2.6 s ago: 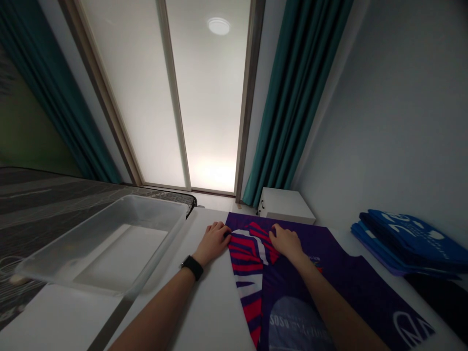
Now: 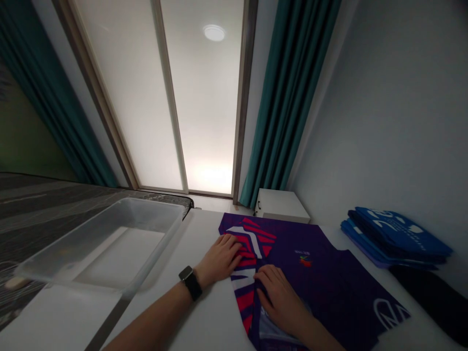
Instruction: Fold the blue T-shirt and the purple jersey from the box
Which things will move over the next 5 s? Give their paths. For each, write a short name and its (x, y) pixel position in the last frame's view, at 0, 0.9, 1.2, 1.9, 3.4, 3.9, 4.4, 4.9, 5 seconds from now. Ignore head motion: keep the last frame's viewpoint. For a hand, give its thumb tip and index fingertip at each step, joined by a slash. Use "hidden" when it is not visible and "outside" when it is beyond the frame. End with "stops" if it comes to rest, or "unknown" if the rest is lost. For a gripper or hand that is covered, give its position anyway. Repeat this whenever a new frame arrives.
purple jersey with red and white stripes: (291, 270) (294, 269) (294, 270) (294, 270) (294, 282) stops
left hand: (243, 258)/(244, 253) (243, 342)/(244, 337) (242, 331)/(240, 332) (235, 329)/(234, 327) (236, 284)/(236, 255) (219, 264)/(221, 245) (221, 270)/(228, 250) (221, 268)/(225, 247) (222, 267)/(225, 246)
right hand: (262, 287)/(253, 283) (267, 285)/(257, 282) (265, 284)/(255, 275) (267, 281)/(257, 270) (248, 279)/(247, 256) (233, 266)/(233, 248) (234, 266)/(233, 248) (230, 284)/(233, 258) unknown

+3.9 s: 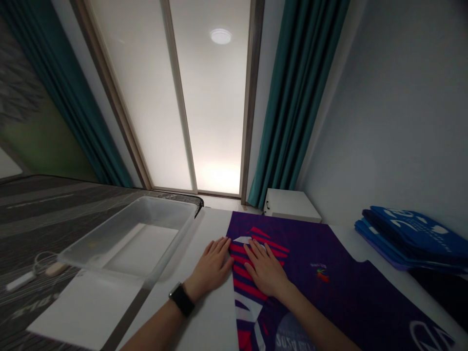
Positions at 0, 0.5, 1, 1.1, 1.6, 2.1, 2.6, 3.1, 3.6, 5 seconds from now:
purple jersey with red and white stripes: (304, 279) (305, 279) (306, 280) (305, 281) (305, 279) (304, 277) (304, 278) (304, 278) (303, 279) (291, 280)
left hand: (231, 259)/(232, 242) (233, 265)/(239, 246) (233, 263)/(236, 243) (233, 263)/(236, 243) (251, 327)/(251, 272) (246, 284)/(242, 251) (236, 263)/(236, 240) (222, 242)/(228, 241) (220, 239)/(223, 241) (251, 303)/(256, 273)
right hand: (245, 261)/(243, 245) (245, 262)/(244, 245) (242, 278)/(244, 254) unknown

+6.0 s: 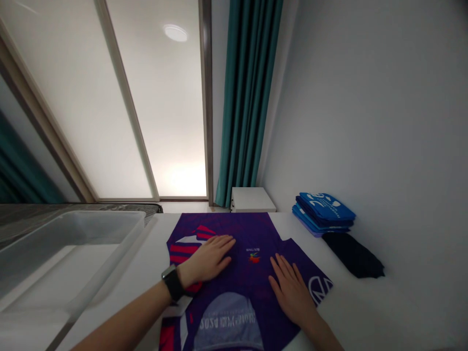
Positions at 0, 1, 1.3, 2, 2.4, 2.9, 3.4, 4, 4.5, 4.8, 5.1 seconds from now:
left hand: (228, 261)/(238, 244) (171, 242)/(175, 243) (175, 242)/(174, 247) (171, 244)/(169, 249) (171, 242)/(170, 246) (177, 334)/(170, 328) (167, 344)/(170, 342) (167, 311)/(184, 288) (183, 300)/(197, 268) (197, 266)/(199, 247) (190, 266)/(191, 247)
right hand: (269, 277)/(270, 258) (243, 257)/(238, 247) stops

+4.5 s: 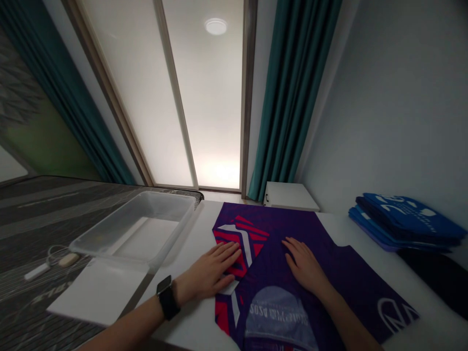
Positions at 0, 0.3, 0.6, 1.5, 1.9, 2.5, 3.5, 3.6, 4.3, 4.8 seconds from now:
left hand: (234, 279)/(245, 254) (242, 252)/(244, 234) (235, 250)/(235, 233) (248, 269)/(251, 244) (292, 276)/(300, 257) (343, 242)/(343, 241) (350, 245)/(355, 247) (348, 243)/(354, 245) (335, 254)/(339, 250) (351, 312)/(346, 295)
right hand: (287, 254)/(281, 242) (287, 254)/(281, 242) (287, 254)/(281, 242) (282, 255)/(280, 237) (299, 267)/(294, 249) (358, 297)/(347, 277) (406, 297)/(397, 295) (398, 292)/(388, 287) (371, 288)/(355, 278) (366, 284)/(354, 276)

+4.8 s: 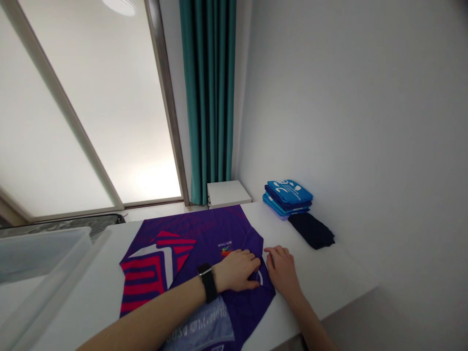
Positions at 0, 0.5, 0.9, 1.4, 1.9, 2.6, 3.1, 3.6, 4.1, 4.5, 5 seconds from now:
left hand: (259, 286)/(256, 273) (252, 266)/(251, 271) (240, 236)/(236, 245) (211, 252)/(212, 258) (199, 253)/(200, 259) (189, 248)/(191, 251) (188, 250)/(191, 252) (188, 251)/(190, 252) (187, 250)/(192, 248) (189, 249)/(197, 241) (192, 253)/(202, 243)
right hand: (270, 255)/(264, 253) (271, 251)/(263, 244) (266, 247)/(255, 235) (234, 226)/(233, 226) (226, 226)/(226, 227) (206, 240)/(199, 243) (208, 245)/(202, 248) (205, 244)/(202, 247) (203, 239)/(197, 240) (202, 239)/(198, 235) (237, 221)/(234, 221)

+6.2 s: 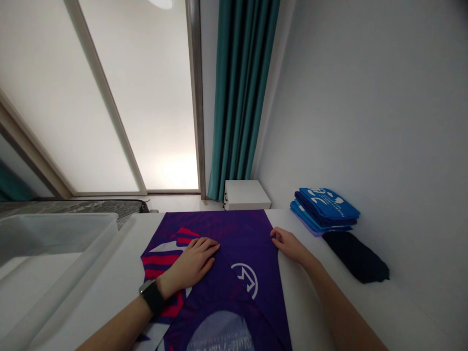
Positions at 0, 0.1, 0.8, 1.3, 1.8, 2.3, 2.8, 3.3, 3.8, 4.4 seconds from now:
left hand: (213, 257)/(224, 248) (213, 258)/(224, 248) (245, 224)/(246, 223) (248, 222)/(247, 224) (277, 263)/(274, 240) (282, 272)/(275, 245) (289, 286)/(278, 252) (288, 286)/(278, 253) (293, 291)/(282, 256) outside/(295, 292)
right hand: (274, 239)/(271, 239) (274, 240)/(270, 238) (275, 241)/(271, 241) (275, 241)/(271, 240) (280, 237)/(278, 235) stops

